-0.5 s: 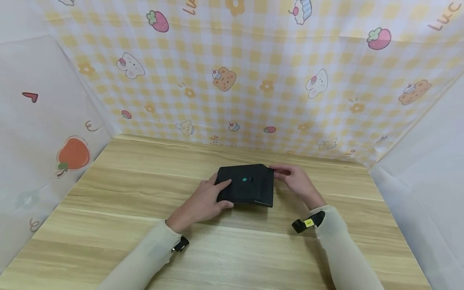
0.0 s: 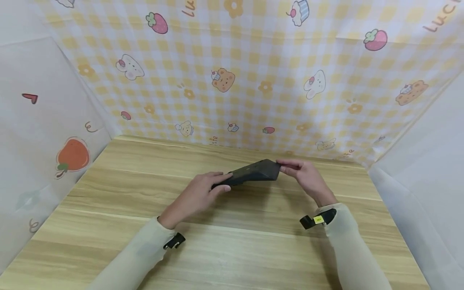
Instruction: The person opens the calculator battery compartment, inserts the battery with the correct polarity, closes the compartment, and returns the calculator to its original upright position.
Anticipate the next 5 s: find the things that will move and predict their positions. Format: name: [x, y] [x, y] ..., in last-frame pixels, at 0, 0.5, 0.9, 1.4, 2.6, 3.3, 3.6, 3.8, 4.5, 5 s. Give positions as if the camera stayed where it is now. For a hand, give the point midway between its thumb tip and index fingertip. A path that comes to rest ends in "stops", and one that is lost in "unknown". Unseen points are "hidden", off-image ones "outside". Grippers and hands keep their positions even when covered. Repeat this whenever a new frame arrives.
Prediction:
black and gray desktop calculator: [247, 173] [249, 170] [254, 169] [255, 173] [256, 180] stops
left hand: [228, 181] [226, 173] [226, 175] [228, 181] [232, 194] stops
right hand: [276, 165] [283, 157] [285, 153] [282, 151] [277, 156] [277, 158] [276, 159] [276, 160] [274, 163] [274, 165]

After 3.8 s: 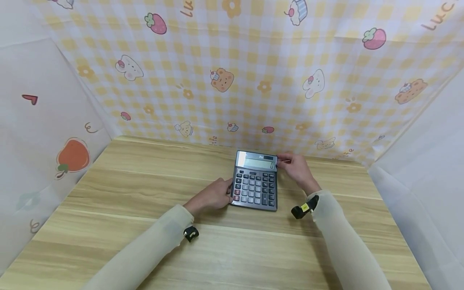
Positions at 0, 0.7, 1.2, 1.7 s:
right hand: [275, 159] [274, 162] [274, 164] [274, 174]

